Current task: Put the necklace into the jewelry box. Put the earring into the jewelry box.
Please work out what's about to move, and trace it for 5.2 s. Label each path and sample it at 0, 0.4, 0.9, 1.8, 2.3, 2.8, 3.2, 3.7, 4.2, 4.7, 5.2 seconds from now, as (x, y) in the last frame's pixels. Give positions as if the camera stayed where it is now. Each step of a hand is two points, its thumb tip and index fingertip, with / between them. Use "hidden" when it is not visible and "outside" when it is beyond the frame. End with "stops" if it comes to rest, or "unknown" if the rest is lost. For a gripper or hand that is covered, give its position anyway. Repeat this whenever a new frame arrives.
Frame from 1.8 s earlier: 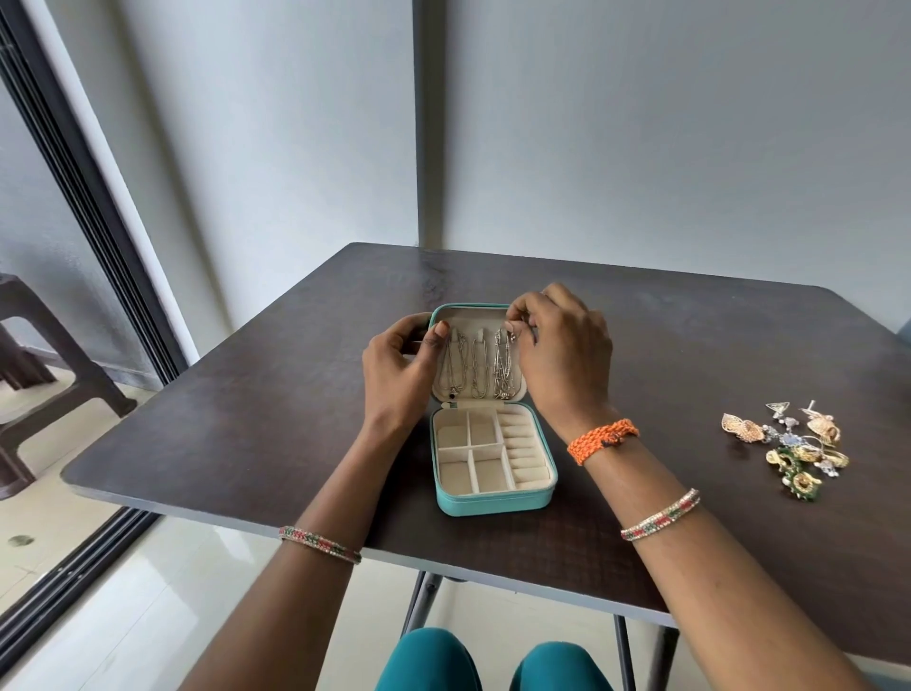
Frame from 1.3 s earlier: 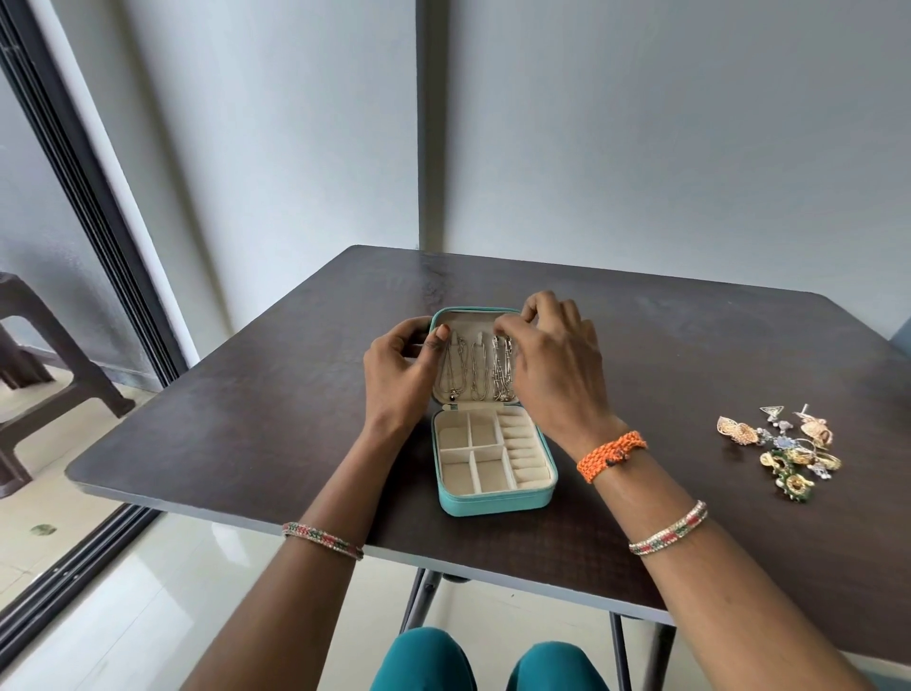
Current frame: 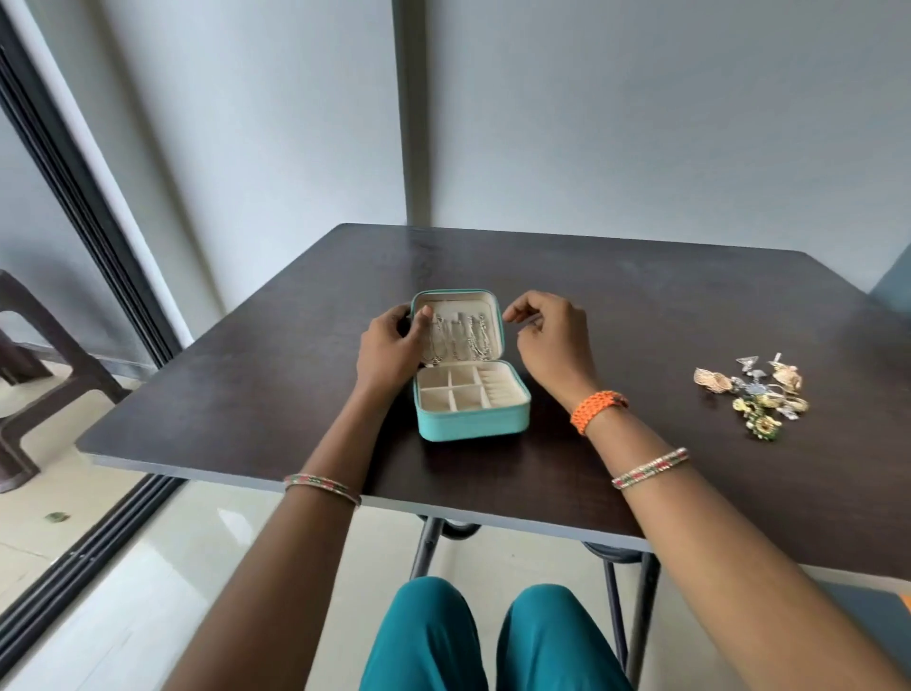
gold ring: hidden hidden hidden (807, 383) (519, 337) (502, 375) stops
left hand: (430, 311)/(433, 325) (439, 316)/(436, 286) (693, 376)/(710, 366) (650, 387)/(690, 381) (439, 332)/(465, 324) (436, 387)/(449, 352) (432, 382)/(441, 336) (432, 386)/(440, 342) (429, 387)/(439, 344) (439, 386)/(442, 349) (436, 390)/(443, 354)
right hand: (539, 334)/(506, 325) (569, 362)/(536, 350) (837, 404)/(795, 384) (808, 386)/(797, 380) (528, 339)/(522, 337) (510, 376)/(507, 380) (507, 379)/(505, 380) (488, 379)/(495, 375) (491, 376)/(508, 354) (491, 377)/(519, 374) (503, 384)/(519, 373)

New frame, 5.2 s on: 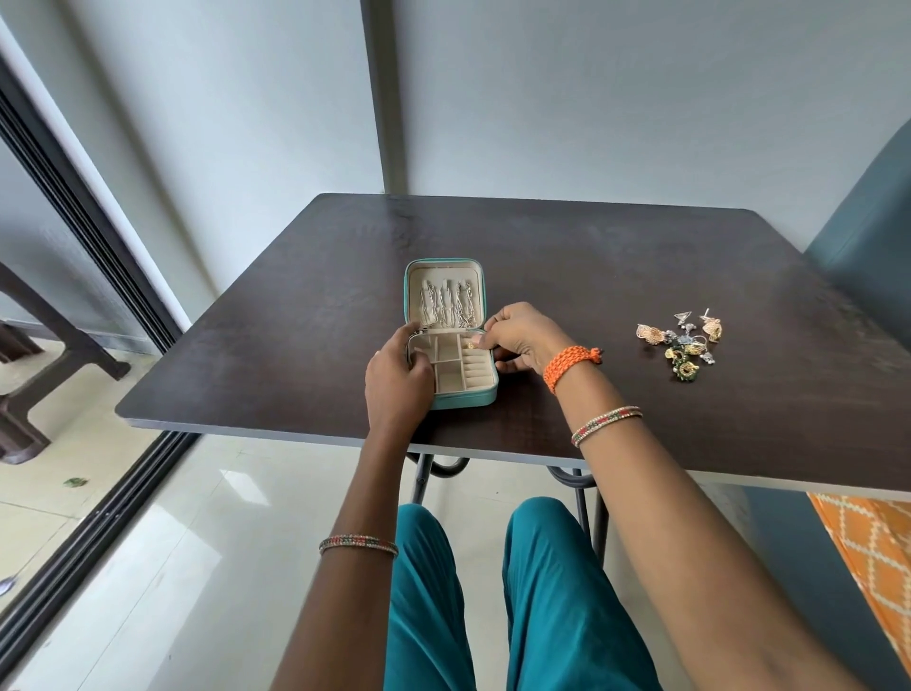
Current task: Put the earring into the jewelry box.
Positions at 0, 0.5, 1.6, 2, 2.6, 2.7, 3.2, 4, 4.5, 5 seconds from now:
gold ring: hidden hidden hidden hidden hidden (678, 349) (685, 340) (591, 307) (506, 316) (484, 331)
left hand: (415, 352)/(420, 321) (415, 352)/(419, 322) (617, 353)/(619, 344) (607, 355)/(618, 349) (605, 356)/(619, 357) (606, 356)/(620, 357) (607, 355)/(621, 357) (569, 314)/(579, 310) (477, 308)/(489, 316) (431, 353)/(436, 327)
right hand: (473, 345)/(485, 335) (479, 344)/(480, 338) (720, 355)/(702, 350) (700, 353)/(694, 338) (693, 342)/(688, 337) (674, 346)/(672, 346) (681, 343)/(688, 338) (587, 316)/(580, 288) (505, 308)/(499, 302) (486, 327)/(484, 326)

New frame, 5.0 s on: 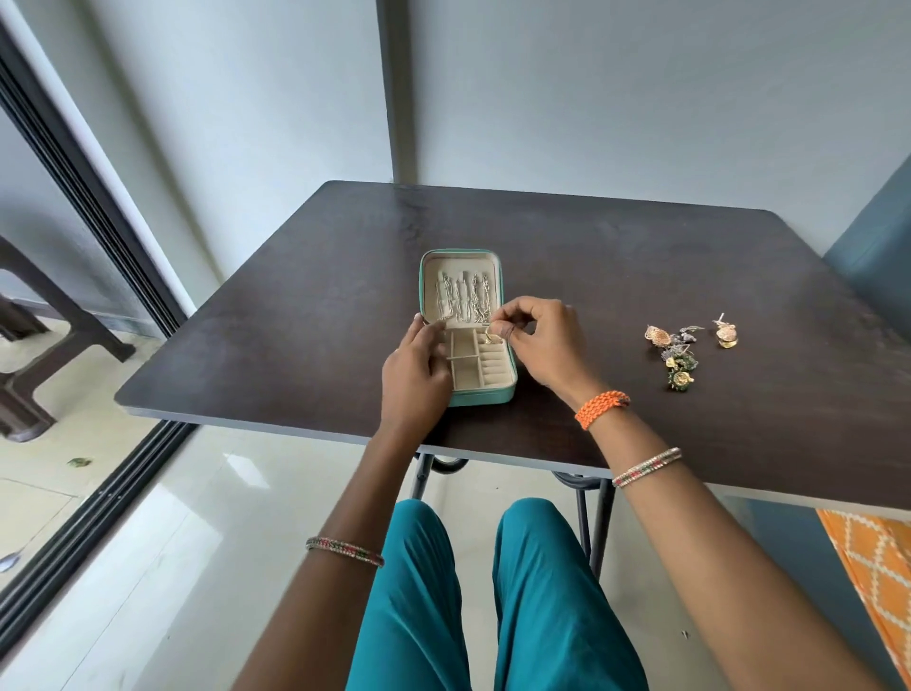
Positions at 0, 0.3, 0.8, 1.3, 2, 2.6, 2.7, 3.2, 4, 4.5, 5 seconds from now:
gold ring: hidden hidden hidden hidden hidden hidden hidden hidden hidden (707, 339) (604, 327)
green and gold earring: (680, 379) (680, 379) (680, 379) (680, 379) (680, 379) (680, 379) (685, 380) (704, 383) stops
green and gold earring: (680, 363) (680, 363) (680, 363) (680, 363) (680, 363) (680, 363) (680, 363) (680, 363) (646, 362) hidden hidden
left hand: (437, 350)/(443, 324) (436, 346)/(447, 319) (436, 345)/(446, 319) (438, 346)/(448, 320) (438, 345)/(449, 320) (454, 341)/(465, 307) (506, 340)/(523, 307) (632, 364)/(641, 351) (651, 357)/(657, 355) (628, 346)/(649, 321) (600, 337)/(599, 328)
right hand: (493, 326)/(492, 325) (494, 335)/(496, 336) (494, 341)/(500, 341) (499, 340)/(503, 351) (512, 339)/(491, 340) (600, 330)/(554, 310) (645, 335)/(612, 305) (679, 385)/(672, 361) (726, 340)/(723, 341) (710, 334)/(709, 343) (594, 333)/(602, 320)

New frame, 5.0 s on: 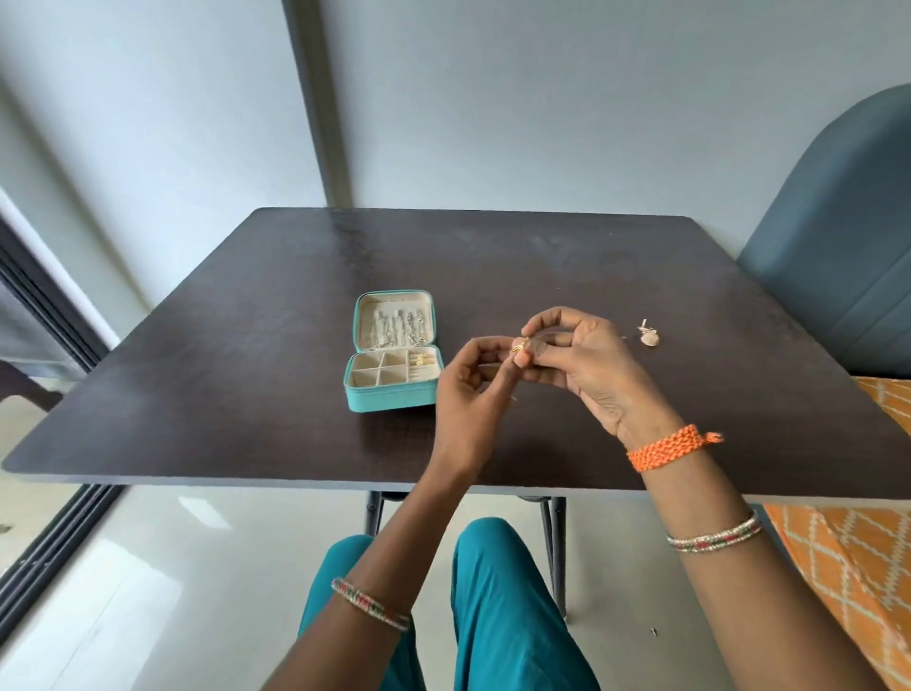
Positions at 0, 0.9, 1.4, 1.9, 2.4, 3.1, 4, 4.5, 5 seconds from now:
gold ring: (521, 346) (433, 359) (419, 378) (419, 384) (418, 375) stops
gold ring: hidden hidden hidden hidden hidden (619, 365) (419, 389) (426, 392) (422, 399)
left hand: (516, 356)/(515, 348) (368, 368)/(378, 342) (367, 379)/(382, 361) (366, 381)/(384, 368) (382, 387)/(397, 366) (400, 398)/(423, 366) (363, 401)/(356, 374) (363, 400)/(362, 379) (364, 401)/(363, 380)
right hand: (513, 352)/(518, 339) (437, 370)/(437, 364) (431, 382)/(429, 378) (429, 388)/(433, 370) (534, 346)/(534, 349) (621, 361)/(622, 367) (438, 385)/(430, 390) (444, 385)/(435, 385) (431, 392)/(425, 394)

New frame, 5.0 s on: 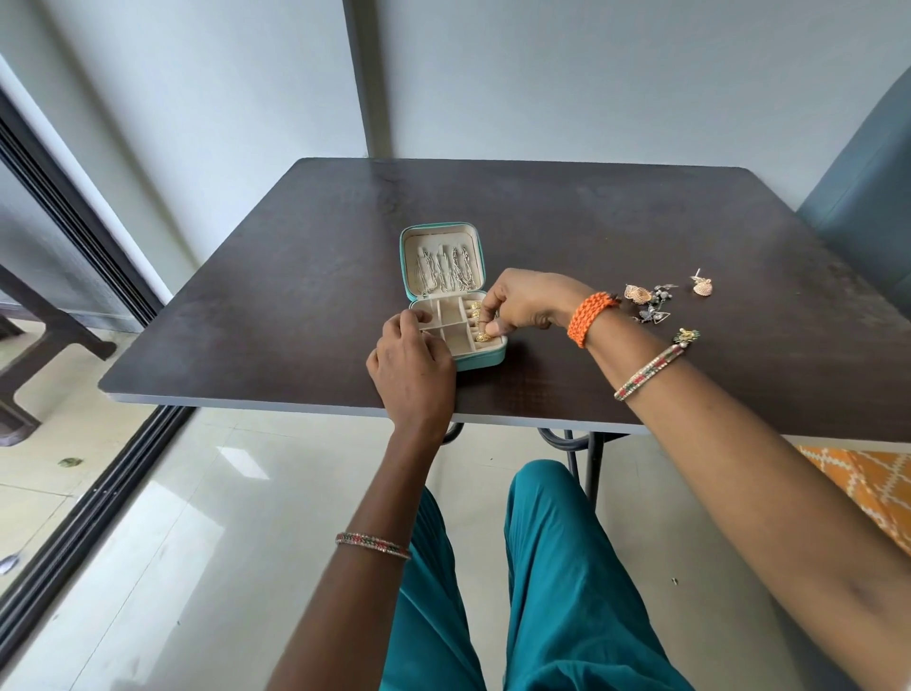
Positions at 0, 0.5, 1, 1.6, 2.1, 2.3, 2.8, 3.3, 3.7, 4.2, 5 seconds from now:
teal jewelry box: (451, 298) (453, 299) (452, 297) (451, 287) (447, 280) stops
gold ring: (484, 333) (490, 302) stops
green and gold earring: (688, 336) (688, 336) (688, 336) (688, 336) (688, 336) (688, 336) (684, 338) (638, 331) (615, 322) (567, 302) (549, 355)
green and gold earring: (606, 312) (606, 312) (606, 312) (606, 312) (606, 312) (606, 312) (609, 310) (601, 317) (604, 315) (556, 294) hidden
left hand: (424, 337)/(421, 319) (425, 338)/(421, 317) (424, 334)/(420, 314) (420, 315)/(420, 302) (522, 286)/(530, 267) (590, 287)/(597, 281) (612, 307)/(606, 309) (608, 317)/(599, 319) (603, 310)/(608, 306) (554, 291)/(555, 289) (544, 297)/(548, 290)
right hand: (487, 332)/(482, 334) (493, 325)/(495, 319) (482, 318)/(504, 323) (484, 306)/(497, 308) (680, 302)/(666, 295) (709, 314)/(708, 323) (689, 331)/(683, 332) (642, 326)/(633, 317) (621, 315)/(609, 304) (569, 299)/(563, 290) (552, 358)/(549, 350)

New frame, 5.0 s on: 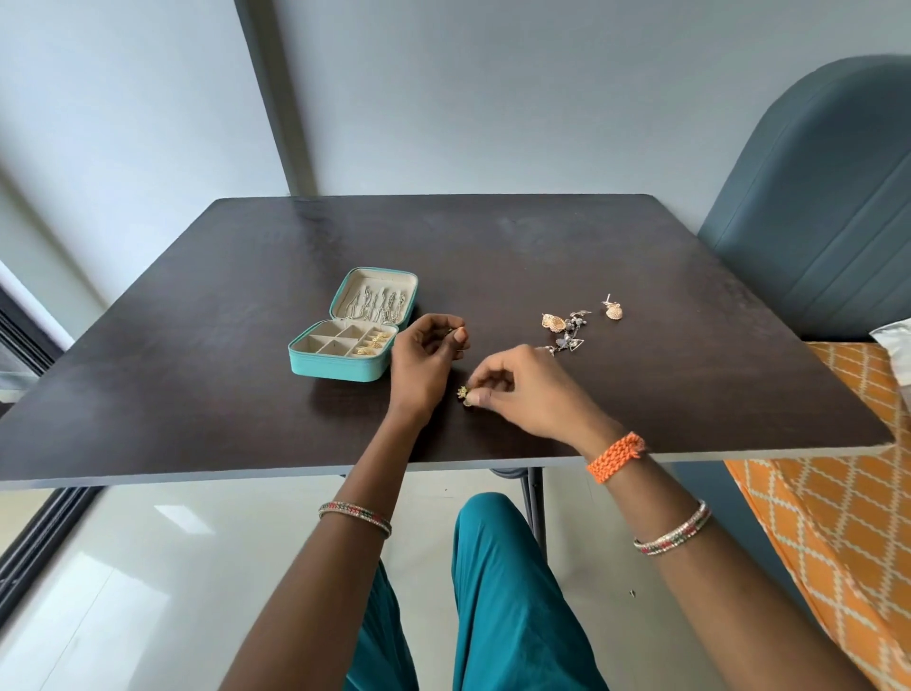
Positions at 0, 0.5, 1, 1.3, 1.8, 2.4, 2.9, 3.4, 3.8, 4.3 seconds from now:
green and gold earring: (465, 395) (468, 384) (475, 341) (483, 334) (478, 329) (477, 317) (477, 317) (477, 317) (477, 317) hidden
green and gold earring: hidden hidden (465, 345) (475, 340) (465, 331) (459, 317) (457, 319) (457, 319) (457, 319) hidden
peach flower earring: (554, 322) (554, 322) (554, 322) (554, 322) (554, 322) (554, 322) (554, 322) (555, 325) (554, 303) (512, 318)
peach flower earring: (613, 309) (613, 309) (613, 309) (613, 309) (613, 309) (613, 309) (613, 309) (602, 308) (598, 302) (530, 326)
left hand: (461, 334)/(463, 327) (457, 329)/(452, 328) (462, 331)/(462, 336) (471, 327)/(468, 333) (470, 322)/(463, 324) (457, 303)/(454, 309) (541, 307)/(542, 309) (537, 312)/(533, 318) (542, 296)/(545, 299) (503, 303)/(508, 309)
right hand: (469, 397)/(466, 388) (470, 383)/(473, 386) (480, 335)/(485, 346) (492, 324)/(508, 327) (471, 322)/(481, 333) (495, 301)/(496, 305) (626, 296)/(621, 300) (594, 306)/(600, 297) (595, 283)/(590, 269) (532, 314)/(524, 307)

